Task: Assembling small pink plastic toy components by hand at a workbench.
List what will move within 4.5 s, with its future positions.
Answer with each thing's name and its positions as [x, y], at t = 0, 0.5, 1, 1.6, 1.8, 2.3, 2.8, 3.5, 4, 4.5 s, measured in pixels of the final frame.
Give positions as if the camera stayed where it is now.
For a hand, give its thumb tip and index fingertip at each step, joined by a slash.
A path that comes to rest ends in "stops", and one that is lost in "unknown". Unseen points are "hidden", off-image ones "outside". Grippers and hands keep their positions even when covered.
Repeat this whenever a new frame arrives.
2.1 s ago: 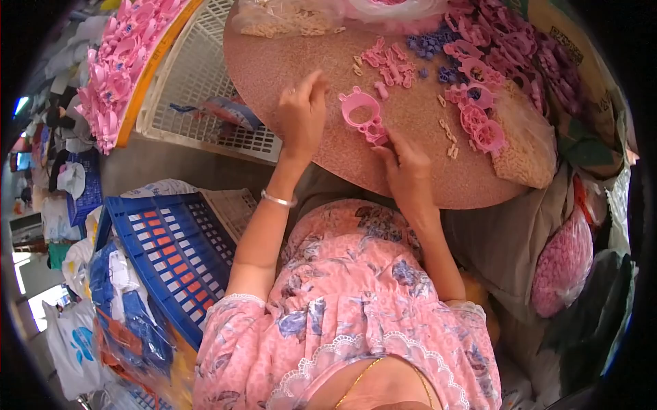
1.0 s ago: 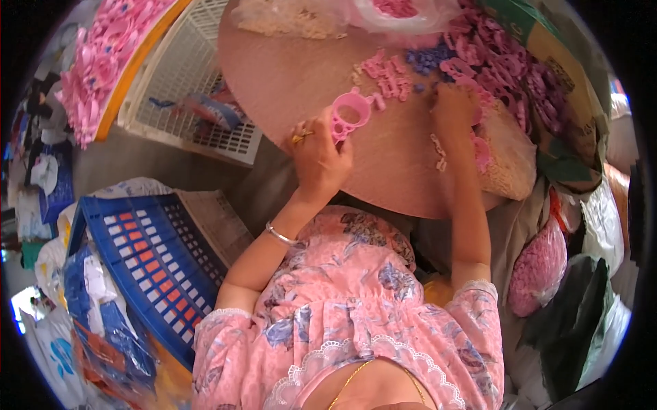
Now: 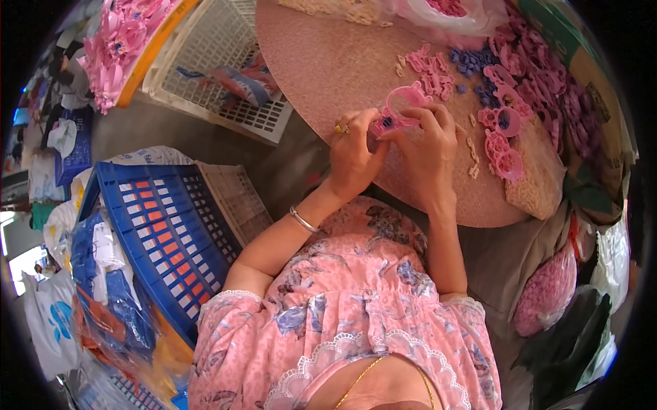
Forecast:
pink ring-shaped toy shell: [400, 110] [382, 103] [385, 102] [382, 101] [384, 103] [384, 103] [358, 73] [369, 67] stops
pink ring-shaped toy shell: hidden hidden hidden hidden hidden hidden [419, 107] [423, 110] [409, 110] [396, 128]
pink ring-shaped toy shell: [506, 160] [506, 160] [506, 160] [506, 160] [506, 160] [491, 135] [422, 115] [436, 119] [442, 155] [439, 174]
small blue plastic gear: [387, 122] [377, 118] [382, 119] [381, 117] [381, 120] [382, 119] [351, 88] [360, 75] stops
small blue plastic gear: [461, 89] [461, 89] [460, 91] [435, 137] [441, 136] stops
left hand: [388, 134]/[373, 110] [380, 131]/[362, 104] [380, 128]/[368, 98] [384, 130]/[368, 95] [385, 131]/[368, 95] [381, 132]/[366, 97] [355, 95]/[339, 61] [412, 127]/[408, 101] [388, 117]/[388, 102] [359, 108]/[382, 100]
right hand: [392, 130]/[407, 113] [457, 118]/[460, 111] [464, 97]/[460, 83] [434, 143]/[439, 133] [473, 134]/[477, 125] [483, 143]/[501, 128] [421, 123]/[413, 89] [448, 118]/[448, 100] [463, 144]/[461, 135] [456, 163]/[453, 157]

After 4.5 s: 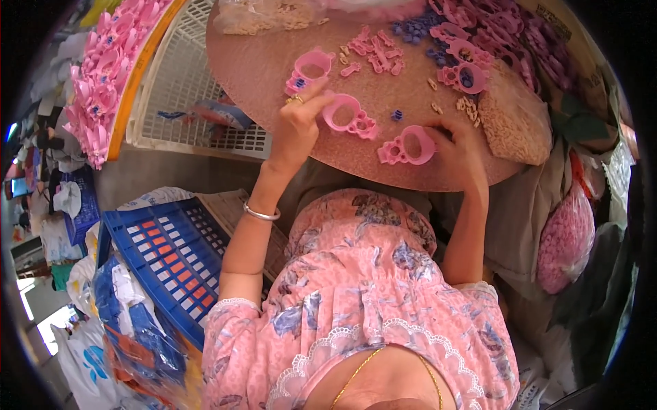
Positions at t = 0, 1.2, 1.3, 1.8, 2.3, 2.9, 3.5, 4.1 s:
pink ring-shaped toy shell: [349, 116] [335, 86] stops
pink ring-shaped toy shell: [409, 147] [364, 114] [366, 109] [371, 100] [371, 100] [371, 100] [376, 102] [377, 106]
small blue plastic gear: [396, 115] [396, 115] [396, 115] [396, 115] [385, 107] [369, 115] [367, 115] [367, 120]
left hand: [315, 108]/[333, 94] [370, 144]/[349, 126] [371, 140]/[351, 119] [369, 140]/[353, 117] [376, 137]/[347, 118] [373, 134]/[344, 117] [368, 135]/[358, 113] [366, 135]/[355, 114]
right hand: [426, 132]/[423, 127] [420, 110]/[402, 90] [420, 113]/[399, 96] [426, 117]/[423, 105] [405, 114]/[396, 95] [441, 105]/[430, 86] [432, 121]/[424, 104] [422, 124]/[404, 101]

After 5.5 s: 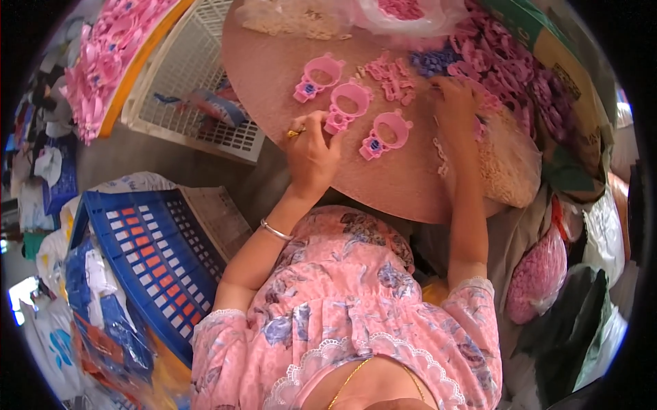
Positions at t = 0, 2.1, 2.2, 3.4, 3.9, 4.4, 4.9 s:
pink ring-shaped toy shell: [347, 106] [352, 109] [351, 109] [337, 109] [323, 99] stops
pink ring-shaped toy shell: [386, 134] [386, 134] [386, 134] [386, 134] [386, 134] [354, 112] [359, 110]
pink ring-shaped toy shell: [478, 127] [478, 127] [478, 127] [478, 127] [478, 127] [432, 139] [402, 141]
small blue plastic gear: [375, 146] [375, 146] [375, 146] [375, 146] [375, 146] [344, 123] [349, 121]
small blue plastic gear: hidden [339, 127] [339, 127] [326, 122] [311, 109] stops
left hand: [342, 131]/[327, 115] [347, 141]/[330, 129] [346, 141]/[329, 130] [335, 138]/[317, 124] [357, 159]/[343, 134] [340, 139]/[330, 118] [389, 169]/[373, 142]
right hand: [439, 93]/[434, 83] [356, 130]/[355, 122] [355, 131]/[354, 123] [406, 117]/[454, 90] [471, 147]/[480, 132] [446, 154]/[440, 141] [464, 123]/[467, 113]

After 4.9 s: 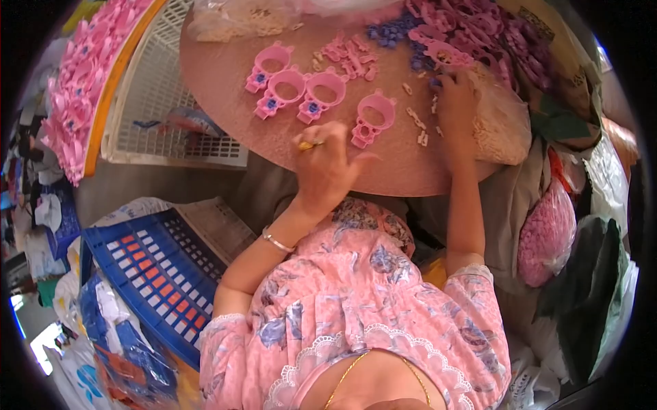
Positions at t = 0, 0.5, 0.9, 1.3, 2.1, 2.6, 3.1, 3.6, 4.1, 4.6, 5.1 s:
pink ring-shaped toy shell: [373, 118] [372, 123] [376, 123] [371, 120] [387, 156] [375, 131] [353, 128] [364, 126] [373, 131] [375, 132] [368, 128]
small blue plastic gear: [436, 84] [370, 133] [369, 141] [364, 138] [375, 151] [359, 139] [345, 143] [354, 139] [362, 146] [364, 148] [356, 144]
small beige plastic clip: hidden hidden hidden hidden hidden hidden hidden [402, 117] [369, 134] [359, 137] [363, 145]
left hand: [366, 149]/[342, 124] [363, 150]/[354, 129] [366, 154]/[357, 133] [363, 152]/[347, 136] [365, 161]/[361, 131] [354, 157]/[346, 128] [354, 161]/[337, 133] [356, 155]/[341, 134] [364, 160]/[351, 139] [364, 160]/[352, 140] [356, 158]/[347, 149]
right hand: [439, 88]/[441, 76] [382, 132]/[374, 119] [380, 143]/[371, 131] [379, 143]/[376, 135] [391, 136]/[396, 136] [414, 114]/[408, 107] [430, 128]/[432, 121] [413, 125]/[407, 111] [383, 135]/[381, 126] [380, 138]/[377, 132] [372, 149]/[381, 152]

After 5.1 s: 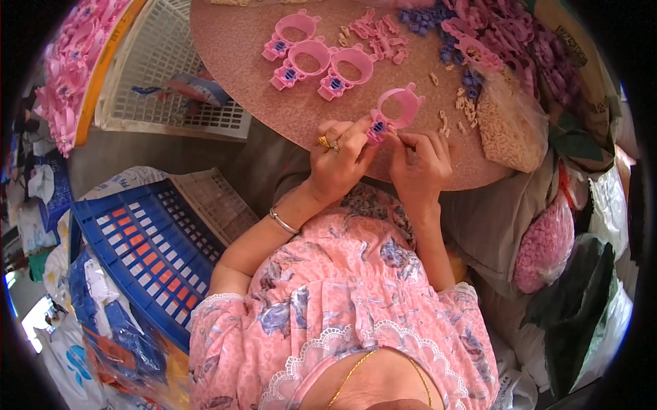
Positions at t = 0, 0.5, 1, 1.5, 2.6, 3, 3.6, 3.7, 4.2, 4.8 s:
pink ring-shaped toy shell: [393, 113] [392, 111] [403, 124] [396, 106] [391, 108] [394, 111] [403, 112] [404, 112] [411, 118] [412, 116]
small blue plastic gear: [378, 127] [376, 127] [382, 137] [380, 123] [378, 120] [379, 122] [385, 124] [387, 125] [394, 133] [393, 132]
small beige plastic clip: [391, 130] [400, 141] [409, 152] [418, 164] [418, 164] [427, 160] [417, 125] [410, 122] [413, 127] [412, 130]
left hand: [375, 142]/[369, 131] [375, 144]/[361, 132] [378, 152]/[370, 146] [378, 141]/[360, 122] [375, 136]/[370, 116] [374, 138]/[370, 117] [380, 141]/[378, 122] [380, 141]/[380, 124] [388, 147]/[388, 134] [388, 145]/[387, 136]
right hand: [393, 134]/[403, 139] [391, 138]/[422, 131] [389, 139]/[410, 114] [413, 142]/[422, 132] [485, 149]/[482, 142] [427, 171]/[422, 161] [420, 142]/[419, 131] [419, 142]/[416, 130] [413, 140]/[426, 122] [414, 140]/[420, 137]

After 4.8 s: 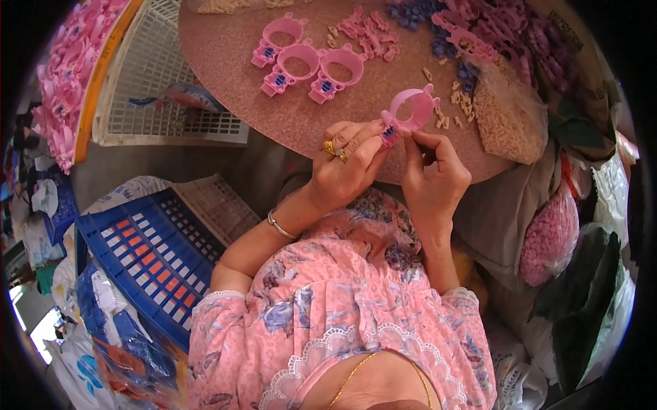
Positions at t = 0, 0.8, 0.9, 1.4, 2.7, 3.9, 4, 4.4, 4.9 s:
pink ring-shaped toy shell: [407, 114] [405, 113] [409, 117] [401, 107] [379, 119] [392, 112] [392, 112] [390, 118] [380, 116]
small blue plastic gear: [388, 131] [385, 129] [388, 133] [382, 120] [372, 129] [377, 138] [377, 139] [376, 133] hidden
left hand: [384, 144]/[381, 136] [383, 147]/[374, 132] [385, 149]/[378, 136] [383, 141]/[363, 117] [372, 140]/[363, 112] [375, 142]/[371, 125] [375, 144]/[370, 129] [376, 146]/[365, 122] [382, 140]/[379, 125]
right hand: [409, 138]/[415, 135] [402, 144]/[424, 126] [404, 141]/[430, 125] [411, 131]/[430, 126] [355, 49]/[354, 44] [386, 122]/[390, 117] [385, 125]/[391, 119] [392, 122]/[394, 114] [396, 119]/[394, 112]

